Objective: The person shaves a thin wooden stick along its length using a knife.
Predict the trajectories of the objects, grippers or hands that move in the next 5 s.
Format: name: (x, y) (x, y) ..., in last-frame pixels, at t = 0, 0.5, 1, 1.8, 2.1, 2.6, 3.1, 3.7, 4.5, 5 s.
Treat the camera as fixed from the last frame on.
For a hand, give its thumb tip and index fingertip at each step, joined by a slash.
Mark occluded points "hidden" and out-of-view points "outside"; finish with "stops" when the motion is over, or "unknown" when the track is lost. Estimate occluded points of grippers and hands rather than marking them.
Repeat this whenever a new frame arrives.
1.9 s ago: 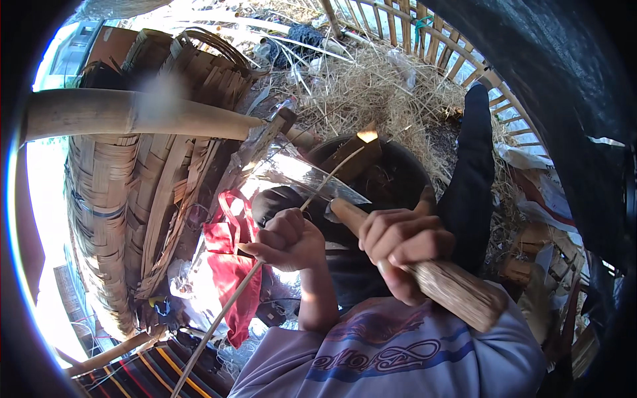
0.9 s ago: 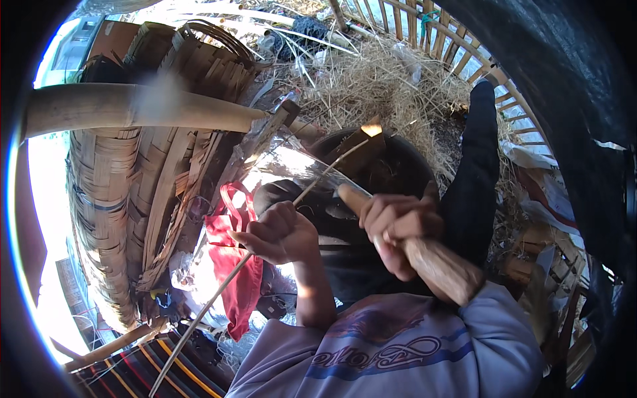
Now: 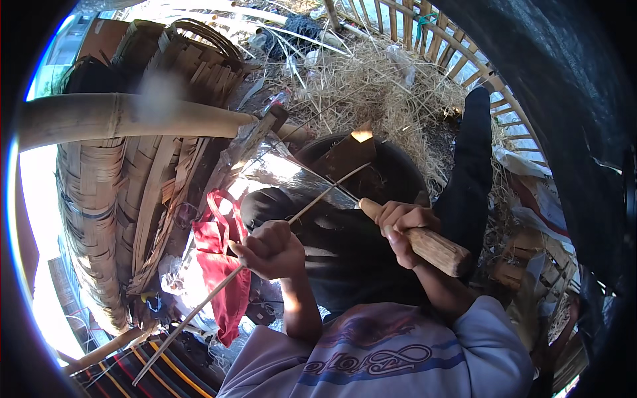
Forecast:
thin wooden stick: (259, 252) (258, 266) (252, 257) (246, 258) (257, 259) (249, 266) (251, 261) (255, 264) (265, 263) (258, 266)
knife with long wooden handle: (396, 226) (390, 259) (377, 201) (395, 189) (377, 175) (377, 184) (384, 178) (401, 202) (391, 216) (394, 199)
left hand: (226, 251)/(262, 260) (223, 265)/(263, 270) (215, 257)/(256, 261) (210, 260)/(252, 264) (220, 267)/(257, 266) (219, 271)/(254, 271) (219, 266)/(254, 267) (229, 274)/(259, 272) (243, 273)/(270, 272) (236, 273)/(263, 271)
right hand: (383, 233)/(396, 232) (383, 283)/(403, 271) (368, 206)/(381, 207) (379, 188)/(391, 189) (368, 176)/(378, 179) (372, 184)/(385, 188) (367, 173)/(376, 181) (410, 211)/(413, 211) (381, 228)/(394, 223) (387, 201)/(399, 200)

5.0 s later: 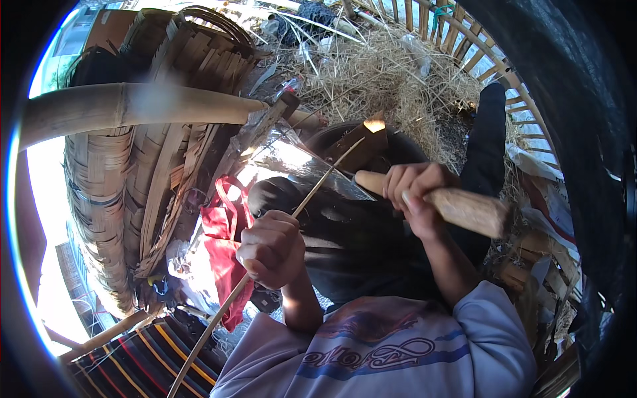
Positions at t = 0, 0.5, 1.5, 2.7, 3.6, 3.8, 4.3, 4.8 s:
thin wooden stick: (265, 256) (239, 235) (227, 195) (237, 197) (244, 204) (245, 206) (248, 199) (247, 205)
knife with long wooden handle: (408, 194) (422, 162) (422, 208) (391, 165) (400, 154) (394, 180) (403, 145) (415, 156)
left hand: (242, 263)/(270, 260) (202, 241)/(240, 245) (205, 212)/(238, 188) (215, 220)/(245, 198) (206, 234)/(244, 207) (210, 238)/(248, 208) (209, 233)/(247, 202) (210, 240)/(247, 212)
right hand: (401, 196)/(413, 196) (412, 148)/(418, 154) (446, 213)/(441, 205) (379, 159)/(391, 165) (393, 161)/(406, 164) (387, 192)/(401, 188) (403, 145)/(412, 150) (417, 160)/(428, 161)

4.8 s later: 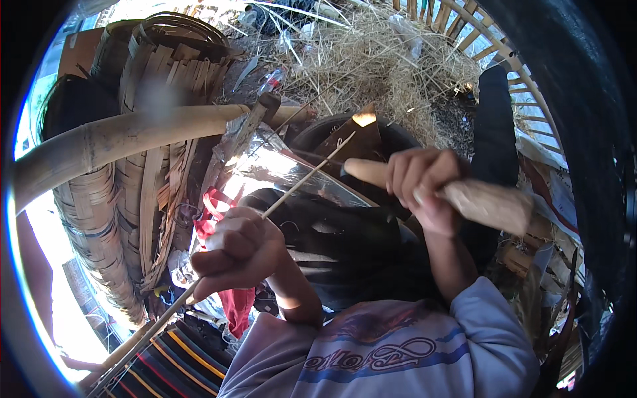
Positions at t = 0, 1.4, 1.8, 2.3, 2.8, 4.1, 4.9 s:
thin wooden stick: (227, 254) (242, 241) (254, 248) (252, 257) (245, 259) stops
knife with long wooden handle: (410, 184) (390, 151) (393, 141) (397, 157) (381, 156) (398, 156) (389, 142)
left hand: (196, 297)/(228, 259) (198, 296)/(233, 257) (209, 312)/(250, 268) (214, 324)/(248, 281) (212, 312)/(238, 273) stops
right hand: (412, 191)/(425, 188) (372, 153)/(381, 153) (383, 144)/(395, 146) (389, 154)/(401, 158) (373, 162)/(387, 161) (383, 159)/(396, 157) (378, 145)/(389, 146)

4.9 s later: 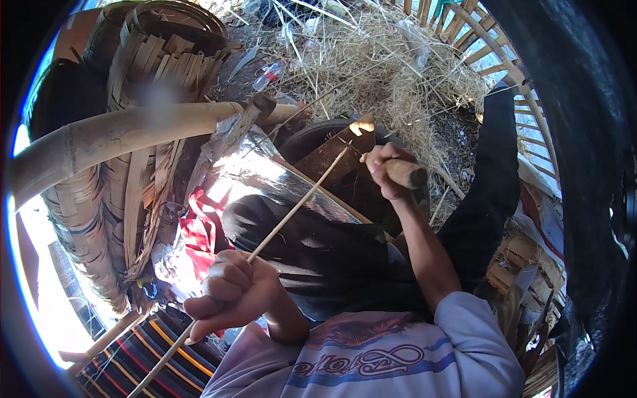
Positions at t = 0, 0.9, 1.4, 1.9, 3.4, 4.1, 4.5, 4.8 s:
knife with long wooden handle: (384, 165) (388, 161) (387, 158) (388, 151) (370, 204) (368, 219) (376, 198) (369, 217)
right hand: (371, 167)/(383, 169) (379, 159)/(389, 160) (372, 155)/(383, 157) (380, 151)/(390, 154) (371, 217)/(381, 209) (370, 247)/(381, 236) (367, 216)/(378, 212) (362, 234)/(371, 226)

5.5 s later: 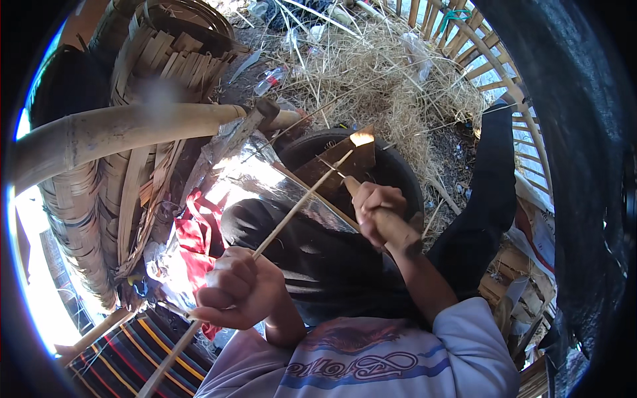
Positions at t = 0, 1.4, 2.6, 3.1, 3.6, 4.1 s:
thin wooden stick: (232, 284) (286, 285) (310, 297) stops
knife with long wooden handle: (372, 206) (415, 188) (386, 181) (397, 167) (387, 165) (400, 160)
left hand: (188, 314)/(230, 301) (254, 373)/(273, 330) (300, 370)/(294, 340) (302, 367)/(295, 337) (307, 372)/(299, 342) (310, 371)/(302, 341)
right hand: (358, 219)/(371, 217) (414, 180)/(420, 188) (371, 182)/(382, 180) (384, 169)/(396, 171) (374, 169)/(387, 169) (384, 155)/(396, 161)

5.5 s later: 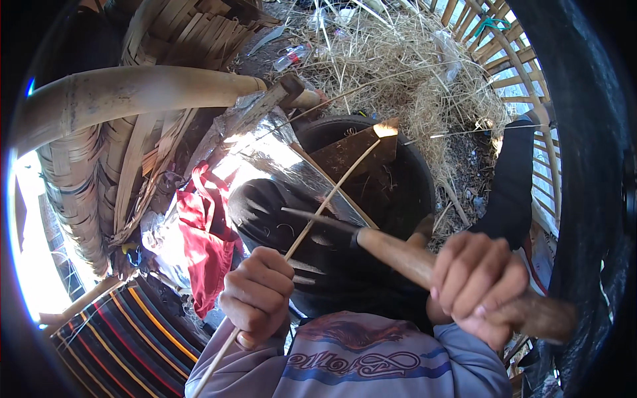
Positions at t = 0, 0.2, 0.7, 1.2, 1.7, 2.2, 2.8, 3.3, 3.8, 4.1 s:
thin wooden stick: (272, 281) (269, 281) (261, 279) (259, 296) (266, 322) (269, 323) (257, 283) (231, 315) (234, 295) (232, 298)
knife with long wooden handle: (438, 276) (438, 305) (428, 311) (412, 319) (403, 316) (410, 251) (449, 220) (425, 255) (397, 230) (386, 232)
left hand: (247, 342)/(265, 316) (245, 340)/(261, 313) (243, 325)/(256, 306) (245, 322)/(261, 305) (273, 332)/(279, 310) (275, 334)/(282, 309) (267, 281)/(276, 270) (237, 317)/(246, 301) (224, 293)/(242, 290) (230, 295)/(244, 293)
right hand: (501, 345)/(486, 306) (492, 379)/(486, 343) (476, 384)/(469, 350) (437, 379)/(431, 330) (407, 330)/(412, 312) (395, 256)/(406, 249) (452, 204)/(458, 213) (436, 247)/(438, 247) (385, 221)/(392, 226) (370, 228)/(383, 231)

